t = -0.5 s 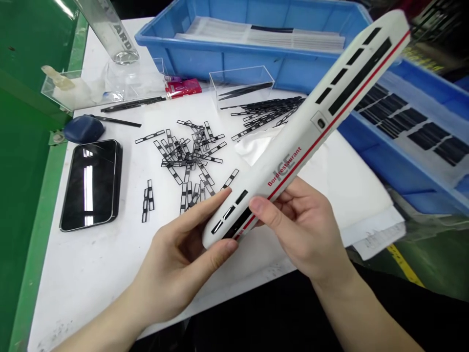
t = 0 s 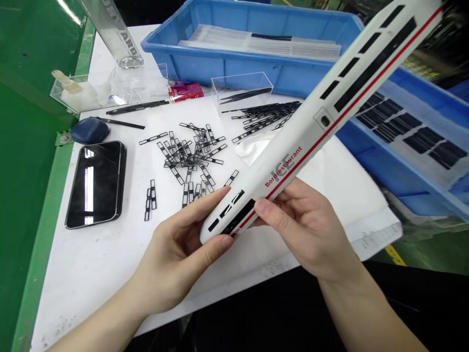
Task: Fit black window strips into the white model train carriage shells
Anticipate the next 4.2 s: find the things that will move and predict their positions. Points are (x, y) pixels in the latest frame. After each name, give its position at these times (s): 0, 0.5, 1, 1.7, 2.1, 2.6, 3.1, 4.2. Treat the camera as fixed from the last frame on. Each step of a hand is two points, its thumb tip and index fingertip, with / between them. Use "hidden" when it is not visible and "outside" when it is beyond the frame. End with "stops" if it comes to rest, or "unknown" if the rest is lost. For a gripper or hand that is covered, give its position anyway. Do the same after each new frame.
white model train carriage shell with red stripe: (311, 134) (310, 143) (437, 188) hidden (271, 262) (236, 231) (225, 235) (230, 244)
long black slotted window frame strip: hidden hidden hidden hidden hidden hidden (253, 132) (350, 104)
left hand: (234, 238)/(234, 190) (235, 236)/(235, 192) (248, 277)/(259, 219) unknown
right hand: (255, 208)/(246, 186) (252, 209)/(253, 200) (361, 202)/(330, 197) unknown

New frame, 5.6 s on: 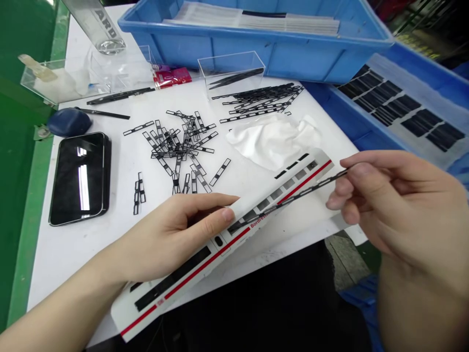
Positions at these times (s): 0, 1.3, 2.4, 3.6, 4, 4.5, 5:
white model train carriage shell with red stripe: (226, 235) (225, 231) (230, 210) stops
long black slotted window frame strip: (292, 198) (317, 209) (359, 231) (352, 249) (340, 231) (344, 212) (350, 216)
left hand: (242, 213)/(252, 209) (236, 223)/(242, 202) (224, 225)/(226, 219) (224, 260)/(235, 260) (212, 253)/(230, 264) (212, 247)/(238, 255) (219, 240)/(224, 219)
right hand: (340, 168)/(337, 163) (401, 192)/(426, 177) (301, 245)/(319, 202) (256, 268)/(267, 266) (244, 268)/(264, 250) (229, 250)/(244, 239) (234, 241)/(245, 234)

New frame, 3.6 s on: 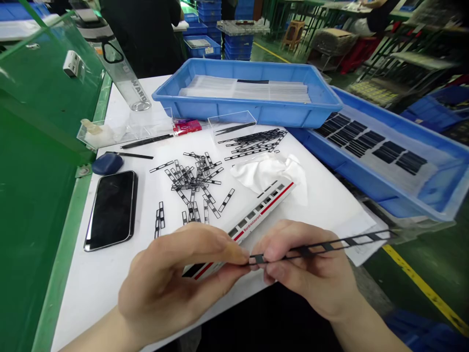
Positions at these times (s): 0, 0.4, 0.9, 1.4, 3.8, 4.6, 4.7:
long black slotted window frame strip: (317, 248) (311, 239) (311, 226) (315, 229) (298, 223) (259, 195) (259, 197)
left hand: (240, 266)/(249, 256) (230, 262)/(245, 267) (230, 257)/(250, 256) (235, 252)/(239, 234) unknown
right hand: (262, 272)/(268, 262) (254, 269)/(266, 251) (243, 257)/(253, 247) (247, 250)/(253, 245) (295, 219)/(285, 221) (253, 196)/(252, 189) (253, 198)/(252, 188)

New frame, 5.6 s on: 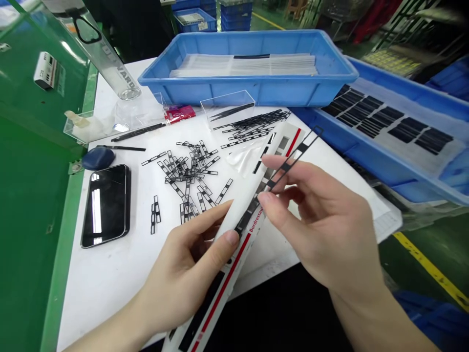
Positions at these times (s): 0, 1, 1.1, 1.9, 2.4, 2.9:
left hand: (245, 232)/(247, 201) (238, 227)/(243, 201) (238, 226)/(243, 202) (240, 227)/(248, 204) (246, 235)/(244, 208) (248, 241)/(244, 212)
right hand: (266, 195)/(264, 166) (267, 196)/(255, 197) (265, 195)/(254, 195) (260, 198)/(253, 188) (252, 206)/(273, 151) (237, 227)/(267, 155)

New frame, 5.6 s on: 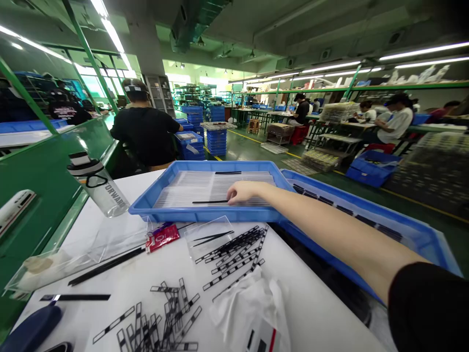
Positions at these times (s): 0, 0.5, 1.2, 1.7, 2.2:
solid black window strip: (214, 201) (210, 190) outside outside outside
right hand: (227, 203)/(227, 199) (218, 195)/(220, 192) outside outside outside

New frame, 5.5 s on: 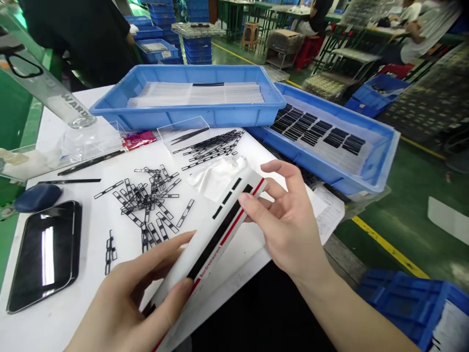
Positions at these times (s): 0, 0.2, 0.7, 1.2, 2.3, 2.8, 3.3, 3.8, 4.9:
white model train carriage shell with red stripe: (187, 279) (184, 287) (184, 280) (178, 300) (185, 300) (199, 293) (204, 286) (245, 241) (243, 253)
solid black window strip: (221, 231) (217, 236) (215, 230) (206, 248) (210, 251) (231, 242) (238, 234) hidden hidden
left hand: (194, 280)/(196, 236) (197, 281)/(201, 234) (199, 274)/(202, 237) (207, 266)/(213, 253) (213, 273)/(217, 247) (217, 309)/(219, 246) (208, 300)/(218, 246) (193, 317)/(203, 258) unknown
right hand: (238, 198)/(260, 171) (230, 205)/(253, 174) (222, 211)/(244, 181) (198, 242)/(206, 215) (206, 231)/(208, 225) (252, 184)/(243, 187) (263, 176)/(253, 184) (246, 253)/(249, 230) (241, 280)/(251, 244)

